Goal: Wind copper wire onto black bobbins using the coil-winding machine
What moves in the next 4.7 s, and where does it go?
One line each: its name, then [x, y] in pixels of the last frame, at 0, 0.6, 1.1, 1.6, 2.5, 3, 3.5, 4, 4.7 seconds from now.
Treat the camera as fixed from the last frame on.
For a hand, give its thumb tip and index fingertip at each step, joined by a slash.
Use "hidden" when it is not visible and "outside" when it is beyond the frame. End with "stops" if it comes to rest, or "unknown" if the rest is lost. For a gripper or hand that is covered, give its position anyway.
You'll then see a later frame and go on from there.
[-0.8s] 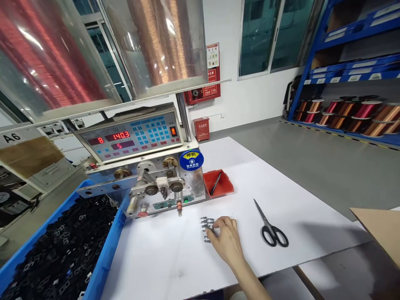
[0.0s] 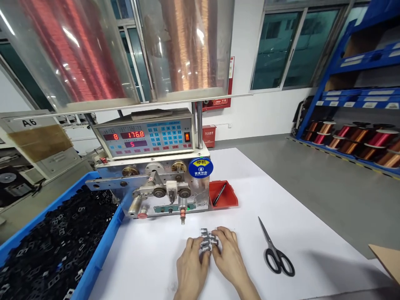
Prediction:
bobbin wound with red copper wire: [183, 213] [183, 213] [183, 213] [183, 213] [183, 214] [184, 214] [183, 234] [188, 250] [189, 252]
small metal spindle clip: [183, 221] [183, 221] [183, 221] [183, 221] [183, 224] [188, 263] hidden hidden hidden
left hand: [202, 251]/[204, 240] [196, 254]/[200, 240] [196, 253]/[198, 239] [196, 251]/[196, 239] [184, 205]/[181, 212] [183, 205]/[181, 211] [183, 232]/[187, 228] [184, 248]/[185, 245] [188, 249]/[188, 241]
right hand: [219, 246]/[211, 233] [217, 263]/[206, 249] [214, 259]/[205, 238] [214, 250]/[209, 245] [182, 215]/[177, 225] [190, 236]/[187, 237] [185, 223]/[183, 229] [188, 247]/[190, 257] [211, 242]/[209, 249]

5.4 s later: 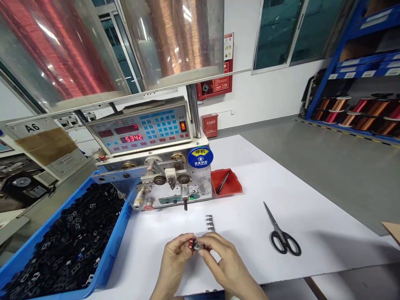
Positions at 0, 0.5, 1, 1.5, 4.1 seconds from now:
bobbin wound with red copper wire: [193, 244] [193, 247] [194, 239] [199, 235] [194, 245]
left hand: [192, 246]/[192, 236] [194, 249]/[194, 239] [193, 241]/[193, 228] [186, 228]/[187, 227] [198, 233]/[199, 244]
right hand: [203, 249]/[196, 243] [201, 248]/[197, 250] [194, 242]/[189, 235] [199, 239]/[199, 239] unknown

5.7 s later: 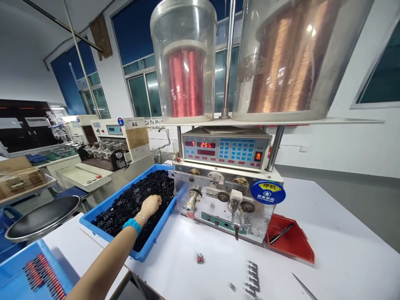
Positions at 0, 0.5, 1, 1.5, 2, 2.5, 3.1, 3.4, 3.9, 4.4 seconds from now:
empty black bobbin: hidden hidden [188, 253] [224, 277] [219, 251] [239, 241] [238, 231] [237, 232] stops
small metal spindle clip: [233, 287] [233, 287] [233, 287] [233, 287] [233, 287] [233, 287] [238, 248] [240, 237] [235, 234] [236, 242]
left hand: [164, 201]/[162, 201] [159, 200]/[159, 201] [182, 240]/[185, 246] [222, 283]/[220, 283] [223, 258]/[218, 250] [239, 247]/[244, 241] [238, 232]/[228, 221] [237, 234]/[229, 218] [236, 234]/[230, 221] [226, 229]/[223, 218]

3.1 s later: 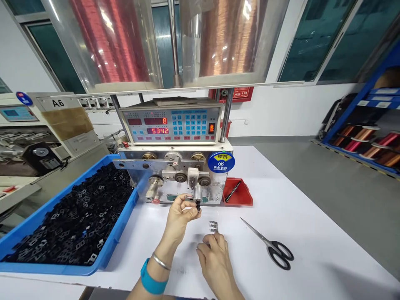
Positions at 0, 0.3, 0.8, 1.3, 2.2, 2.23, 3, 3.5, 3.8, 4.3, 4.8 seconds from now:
small metal spindle clip: [197, 226] [197, 213] [195, 210] [198, 214] [196, 211] [196, 211] [199, 212] stops
left hand: [198, 206]/[190, 198] [198, 207]/[191, 195] [197, 208]/[192, 196] [188, 206]/[186, 196] [200, 206]/[194, 205] [200, 205]/[194, 206] [197, 198]/[189, 201] [198, 201]/[188, 207] [195, 194]/[186, 200] [194, 201]/[189, 207] [191, 198]/[185, 203]
right hand: [203, 247]/[198, 252] [202, 220]/[201, 224] [199, 215]/[198, 223] [216, 211]/[216, 212] [200, 209]/[200, 223] [199, 209]/[199, 223] [205, 204]/[202, 188] stops

